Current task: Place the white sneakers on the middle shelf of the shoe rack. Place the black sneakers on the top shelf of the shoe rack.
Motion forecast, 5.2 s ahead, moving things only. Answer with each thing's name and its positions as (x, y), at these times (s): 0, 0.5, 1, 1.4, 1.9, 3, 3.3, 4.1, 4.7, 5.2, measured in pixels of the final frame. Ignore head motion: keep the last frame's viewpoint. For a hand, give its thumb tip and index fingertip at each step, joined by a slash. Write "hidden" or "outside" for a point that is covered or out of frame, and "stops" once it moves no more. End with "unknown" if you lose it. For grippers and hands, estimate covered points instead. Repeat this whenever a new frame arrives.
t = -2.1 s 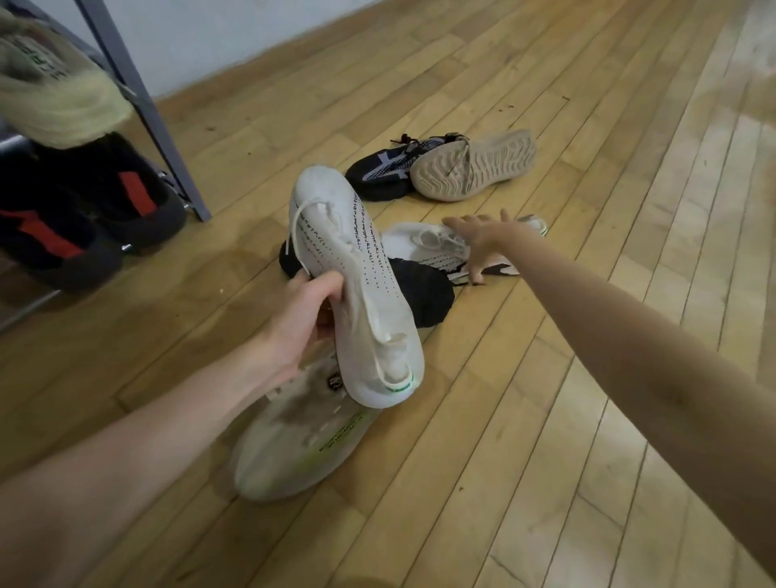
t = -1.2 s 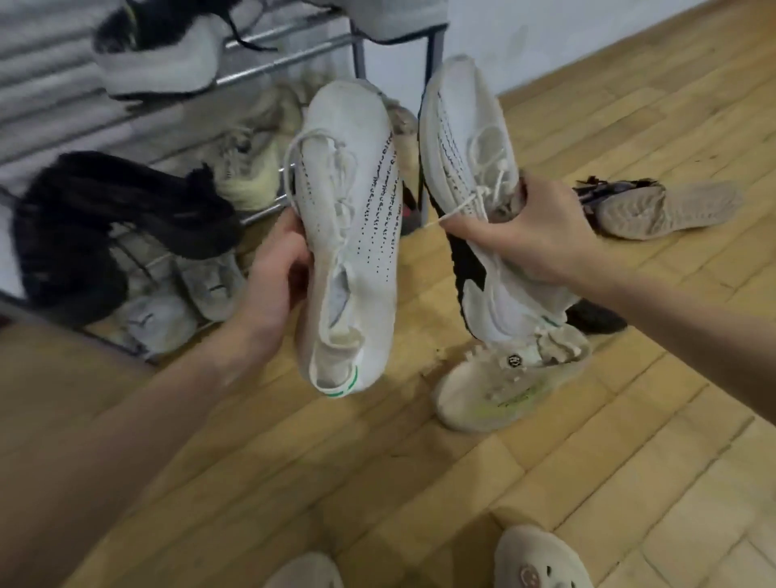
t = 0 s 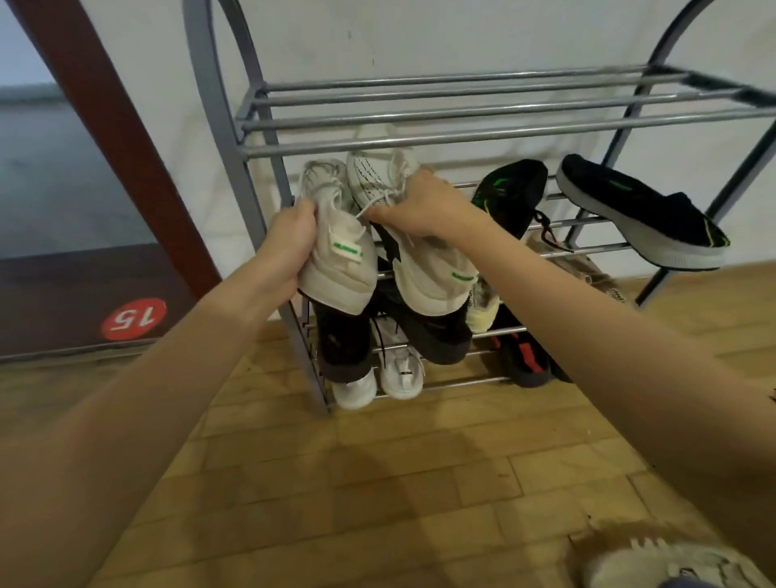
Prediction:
white sneaker with green heel tab: (336, 240) (331, 255) (336, 269) stops
black sneaker with grey mesh: (760, 531) (760, 531) (760, 531) (760, 531) (711, 486) (678, 445) (645, 423) (629, 413) (707, 338) (627, 156)
left hand: (316, 199)/(340, 211) (328, 204)/(341, 217) (426, 362)/(434, 343) (590, 439)/(605, 410) (693, 449)/(704, 433) (663, 422)/(650, 427) (669, 397)/(655, 386) (660, 388)/(648, 373) (756, 308)/(741, 274) (679, 51)/(654, 29)
right hand: (358, 207)/(407, 193) (379, 215)/(401, 205) (568, 348)/(556, 316) (735, 476)/(722, 437) outside (769, 476)/(716, 482) outside/(770, 405) (772, 432)/(743, 385) outside outside

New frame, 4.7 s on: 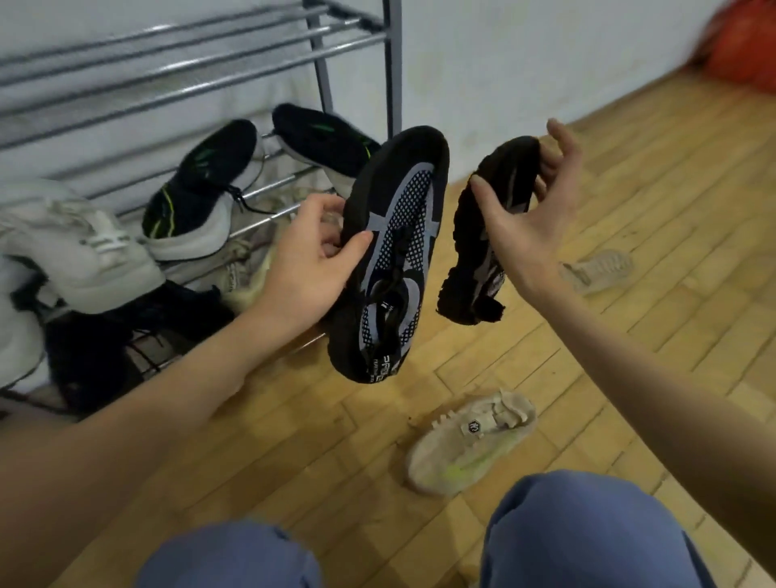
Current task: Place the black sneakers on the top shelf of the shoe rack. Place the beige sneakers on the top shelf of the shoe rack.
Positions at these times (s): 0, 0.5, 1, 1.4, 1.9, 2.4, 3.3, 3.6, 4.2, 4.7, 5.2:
black sneaker with grey mesh: (388, 255) (228, 105) (167, 43) (152, 51) (126, 29) (198, 14) hidden hidden hidden hidden hidden
black sneaker with grey mesh: (489, 230) (361, 62) (314, 16) (299, 24) (278, 9) outside hidden hidden hidden hidden hidden
beige sneaker with lime stripe: (470, 441) (470, 441) (470, 441) (470, 441) (470, 441) (470, 441) (470, 441) (470, 441) (433, 412) (399, 430) (394, 427)
beige sneaker with lime stripe: (598, 272) (598, 272) (598, 272) (598, 272) (598, 272) (598, 272) (598, 272) (598, 272) (572, 262) (543, 276) (449, 291)
left hand: (368, 230)/(353, 202) outside outside outside (146, 60)/(134, 9) (264, 5)/outside (441, 375)/(438, 347) (476, 425)/(458, 381) (436, 384)/(447, 387) (415, 387)/(425, 379) (356, 343)/(358, 335)
right hand: (477, 178)/(542, 134) outside outside outside (310, 66)/outside (318, 37)/outside (536, 366)/(544, 329) (539, 361)/(547, 327) (535, 306)/(525, 271) (513, 316)/(492, 286) (467, 278)/(480, 236)

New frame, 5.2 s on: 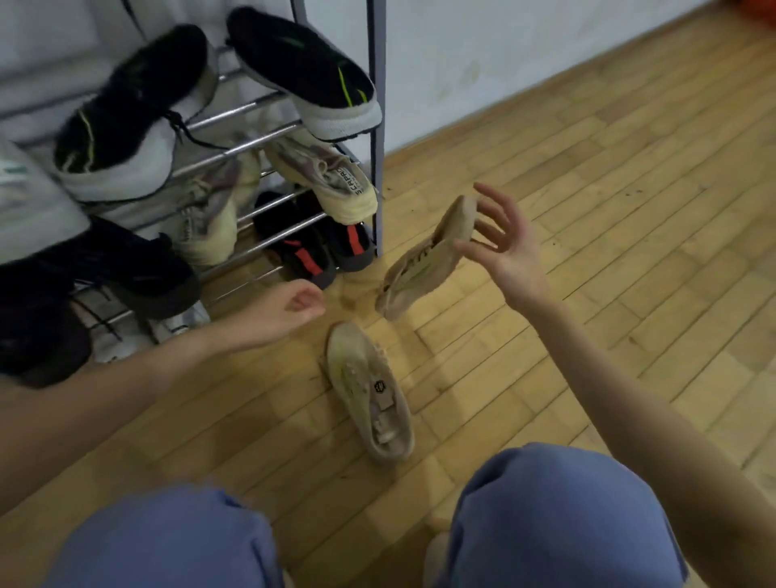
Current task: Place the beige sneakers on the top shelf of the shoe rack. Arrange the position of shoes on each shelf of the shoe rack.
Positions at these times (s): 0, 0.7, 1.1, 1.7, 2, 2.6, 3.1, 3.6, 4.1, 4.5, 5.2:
beige sneaker with lime stripe: (370, 390) (370, 390) (362, 390) (365, 333) (249, 276) outside hidden outside hidden outside outside
beige sneaker with lime stripe: (427, 257) (245, 327) (193, 376) (156, 270) outside outside outside outside outside outside outside
left hand: (327, 306)/(331, 297) (204, 358)/(225, 353) (143, 394)/(175, 382) outside/(69, 278) outside outside outside unknown
right hand: (453, 240)/(472, 191) (358, 243)/(342, 224) (343, 448)/(367, 365) (347, 329)/(358, 319) (303, 249)/(293, 274) outside unknown

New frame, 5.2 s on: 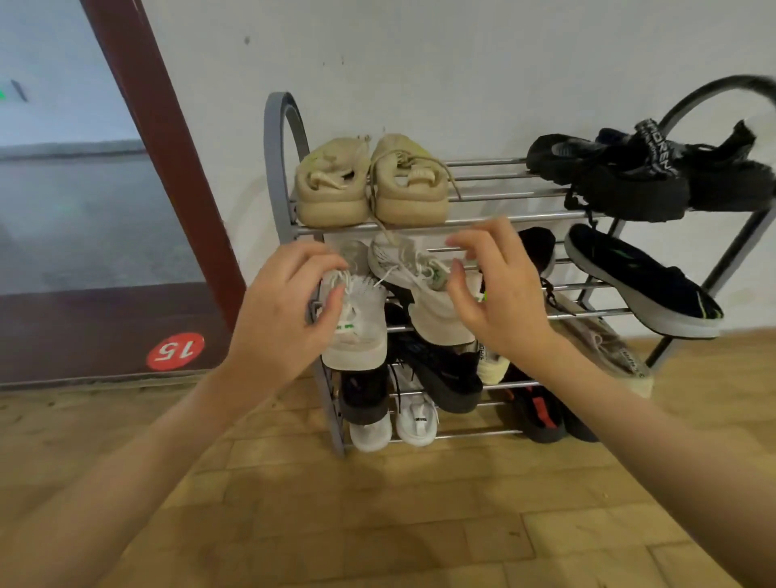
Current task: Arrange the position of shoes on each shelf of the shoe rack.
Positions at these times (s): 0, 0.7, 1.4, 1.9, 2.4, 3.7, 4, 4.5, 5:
white sneaker with green heel tab: (355, 313) (354, 311) (434, 298) (423, 286) stops
white sneaker with green heel tab: (424, 289) (426, 284) (493, 272) (361, 270) (342, 288) stops
black sneaker with green lines and white sole: (533, 252) (533, 252) (533, 252) (533, 252) (533, 252) (533, 252) (563, 280) (552, 276) (568, 265)
left hand: (340, 282)/(340, 263) (354, 371)/(349, 342) (438, 352)/(434, 307) (283, 350)/(285, 332) (329, 340)/(325, 313) (410, 326)/(424, 280) (522, 331)/(521, 278) (507, 333)/(515, 295) (609, 311)/(582, 290)
right hand: (451, 258)/(451, 234) (493, 338)/(460, 306) (517, 325)/(518, 275) (374, 321)/(371, 272) (397, 346)/(394, 286) (555, 303)/(554, 286) (658, 321)/(691, 284) (645, 311)/(663, 291) (666, 325)/(670, 284)

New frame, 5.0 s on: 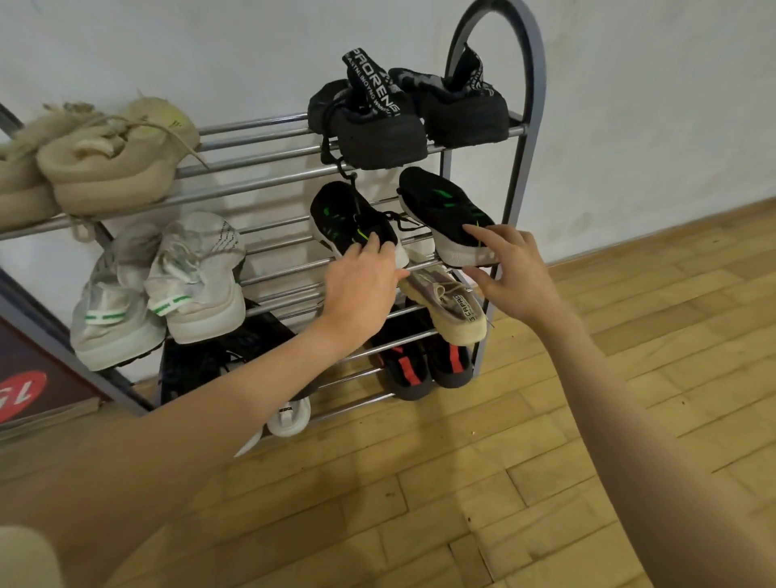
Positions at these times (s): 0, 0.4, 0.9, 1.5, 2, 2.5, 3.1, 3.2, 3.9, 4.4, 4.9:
black sneaker with grey mesh: (367, 121) (367, 121) (367, 121) (377, 123) (410, 112) (400, 103) (400, 103) (400, 103) hidden hidden hidden
black sneaker with grey mesh: (457, 107) (457, 107) (457, 107) (452, 105) (478, 104) (489, 88) (489, 88) (489, 88) hidden hidden hidden
black sneaker with green lines and white sole: (355, 224) (385, 221) (392, 223) (392, 231) stops
cream sneaker with lettered insole: (336, 323) (336, 323) (336, 323) (336, 323) (336, 323) (336, 323) (356, 302) (357, 302) (355, 304) (366, 306) (388, 303)
left hand: (405, 266)/(384, 247) (439, 268)/(419, 244) (426, 245)/(421, 218) (416, 136)/(395, 121) (453, 116)/(425, 98) (393, 218)/(383, 195) (383, 346)/(362, 310) (372, 355)/(356, 321) (339, 347)/(347, 321) (391, 346)/(374, 316) (421, 341)/(401, 322)
right hand: (467, 268)/(468, 226) (468, 268)/(468, 229) (470, 254)/(481, 207) (450, 127)/(476, 72) (489, 124)/(496, 67) (469, 274)/(473, 255) (436, 347)/(447, 306) (446, 345)/(456, 304) (451, 330)/(453, 305) (452, 327)/(453, 300) (456, 325)/(455, 299)

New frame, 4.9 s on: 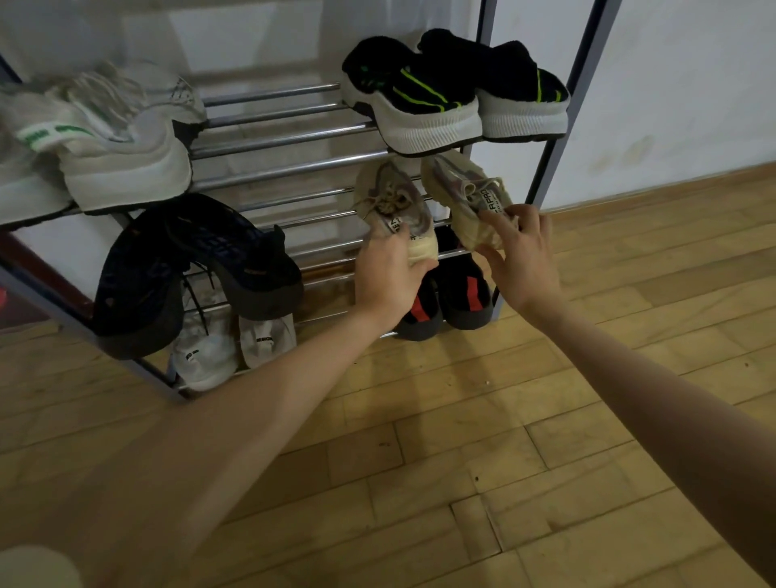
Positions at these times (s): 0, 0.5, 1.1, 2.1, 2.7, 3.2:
cream sneaker with lettered insole: (396, 212) (419, 212) stops
cream sneaker with lettered insole: (469, 198) (474, 198) (392, 206) stops
dark navy-black sneaker with dark sole: (139, 289) (139, 289) (126, 264) (152, 265) (151, 260) (151, 259)
dark navy-black sneaker with dark sole: (240, 257) (240, 257) (213, 264) (238, 244) (220, 245) (228, 241)
left hand: (437, 260)/(412, 236) (438, 272)/(428, 216) (187, 340)/(160, 266) (146, 349)/(138, 306) (156, 334)/(129, 273) (213, 404)/(194, 347)
right hand: (484, 244)/(485, 210) (494, 264)/(495, 214) (265, 324)/(272, 249) (244, 309)/(238, 271) (218, 307)/(211, 253) (273, 381)/(269, 316)

